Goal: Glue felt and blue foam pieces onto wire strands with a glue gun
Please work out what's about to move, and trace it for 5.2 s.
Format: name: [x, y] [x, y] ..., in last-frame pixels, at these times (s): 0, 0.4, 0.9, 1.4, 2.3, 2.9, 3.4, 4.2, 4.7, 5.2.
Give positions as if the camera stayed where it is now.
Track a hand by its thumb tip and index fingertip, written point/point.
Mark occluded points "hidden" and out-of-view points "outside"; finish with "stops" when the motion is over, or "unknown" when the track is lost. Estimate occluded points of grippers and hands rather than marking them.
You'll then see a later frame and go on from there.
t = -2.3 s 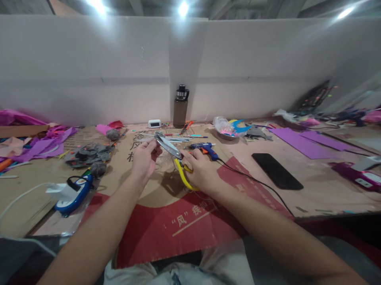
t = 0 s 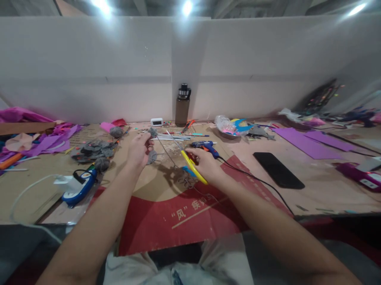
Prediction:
scissors with yellow and red handles: [189, 162] [172, 184] [176, 184] stops
blue glue gun: [205, 146] [205, 146] [204, 144] [204, 140] [193, 141] stops
small gray felt piece on wire: [153, 133] [150, 128] [163, 134] [162, 136] [167, 140] stops
left hand: [152, 134]/[150, 136] [149, 131]/[145, 132] [163, 137]/[159, 139] [162, 139]/[160, 141] [166, 144]/[164, 145] stops
right hand: [188, 163]/[183, 152] [180, 185]/[172, 177] [202, 143]/[206, 138] [204, 147]/[204, 145] [193, 152]/[191, 146] stops

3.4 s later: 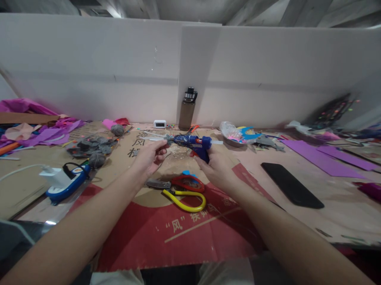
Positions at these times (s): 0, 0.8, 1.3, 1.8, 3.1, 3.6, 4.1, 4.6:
blue glue gun: [196, 143] [197, 142] [197, 142] [198, 142] [197, 143] [197, 143] [197, 143] [206, 149]
left hand: [167, 143]/[165, 143] [167, 142]/[165, 143] [167, 143]/[165, 143] [166, 142]/[165, 143] [167, 142]/[165, 143] [167, 142]/[165, 143] [167, 142]/[164, 143] [161, 138]/[159, 138]
right hand: [196, 156]/[193, 150] [195, 156]/[192, 149] [194, 155]/[192, 147] [194, 155]/[193, 150] [194, 156]/[193, 152] [195, 156]/[194, 151] [195, 156]/[194, 148] [205, 157]/[207, 157]

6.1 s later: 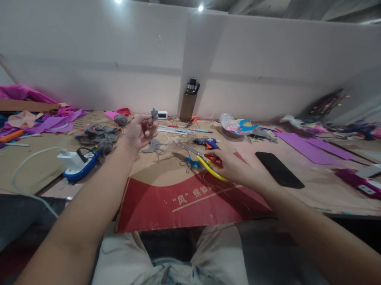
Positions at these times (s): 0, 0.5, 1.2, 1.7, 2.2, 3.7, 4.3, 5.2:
scissors with yellow and red handles: [201, 157] [181, 174] [196, 158] [200, 149] [232, 122] [219, 114] [192, 130] [203, 128]
small gray felt piece on wire: [154, 114] [161, 122] [171, 140] [177, 136] hidden [171, 134] [170, 125] [177, 124]
left hand: [152, 116]/[150, 121] [159, 123]/[162, 122] [170, 139]/[169, 141] [176, 137]/[181, 137] [178, 147]/[171, 145] [169, 133]/[170, 134] [169, 126]/[166, 124] [174, 125]/[173, 126]
right hand: [210, 165]/[205, 156] [194, 180]/[183, 168] [209, 166]/[196, 150] [205, 156]/[201, 141] [224, 130]/[220, 117] [207, 120]/[208, 113] [188, 137]/[188, 127] [190, 137]/[195, 125]

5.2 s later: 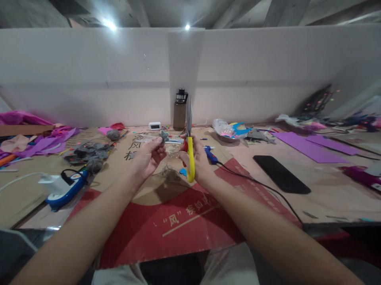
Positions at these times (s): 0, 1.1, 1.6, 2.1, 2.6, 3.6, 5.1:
scissors with yellow and red handles: [189, 140] [173, 151] [172, 151] [176, 146] [173, 149] stops
small gray felt piece on wire: [164, 137] [156, 135] [156, 136] [154, 136] [153, 135] [157, 139] [155, 138]
left hand: [161, 139]/[160, 140] [157, 139]/[153, 139] [157, 139]/[153, 139] [156, 140]/[152, 138] [153, 136]/[148, 140] [156, 139]/[152, 141] [157, 137]/[150, 140]
right hand: [177, 150]/[182, 137] [165, 161]/[167, 153] [164, 160]/[168, 158] [169, 152]/[171, 150] [167, 157]/[169, 155] [165, 159]/[169, 159] [166, 161]/[173, 161]

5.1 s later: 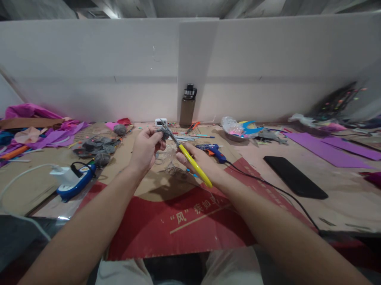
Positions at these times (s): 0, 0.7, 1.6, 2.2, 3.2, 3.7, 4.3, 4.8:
scissors with yellow and red handles: [181, 147] [181, 147] [180, 149] [181, 149] [191, 138] [186, 141] [182, 146] [181, 147]
small gray felt piece on wire: [164, 133] [163, 134] [163, 134] [163, 132] [157, 125] [164, 129] [163, 132] [164, 135]
left hand: [166, 133]/[159, 135] [165, 134]/[160, 135] [164, 134]/[159, 134] [164, 133]/[162, 135] [158, 128]/[157, 128] [167, 133]/[164, 131] [163, 135]/[163, 133] [164, 137]/[164, 135]
right hand: [175, 157]/[181, 158] [175, 155]/[179, 157] [175, 158]/[181, 159] [175, 157]/[181, 159] [182, 144]/[184, 143] [179, 154]/[179, 144] [176, 155]/[176, 154] [175, 156]/[179, 158]

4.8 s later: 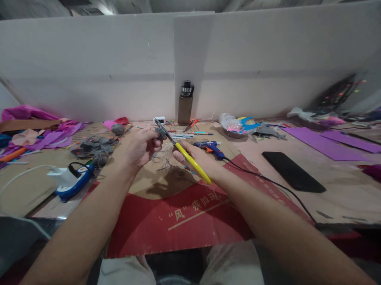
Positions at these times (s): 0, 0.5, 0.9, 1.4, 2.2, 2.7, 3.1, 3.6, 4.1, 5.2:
scissors with yellow and red handles: [177, 145] [177, 144] [177, 144] [176, 146] [177, 147] [177, 147] [178, 147] [178, 146] hidden [188, 137]
left hand: [161, 135]/[160, 133] [160, 136]/[160, 134] [160, 135]/[159, 134] [160, 137]/[158, 135] [160, 137]/[155, 136] [159, 137]/[158, 135] [160, 138]/[161, 135] [160, 137]/[160, 134] [162, 135]/[160, 132] [169, 137]/[168, 131]

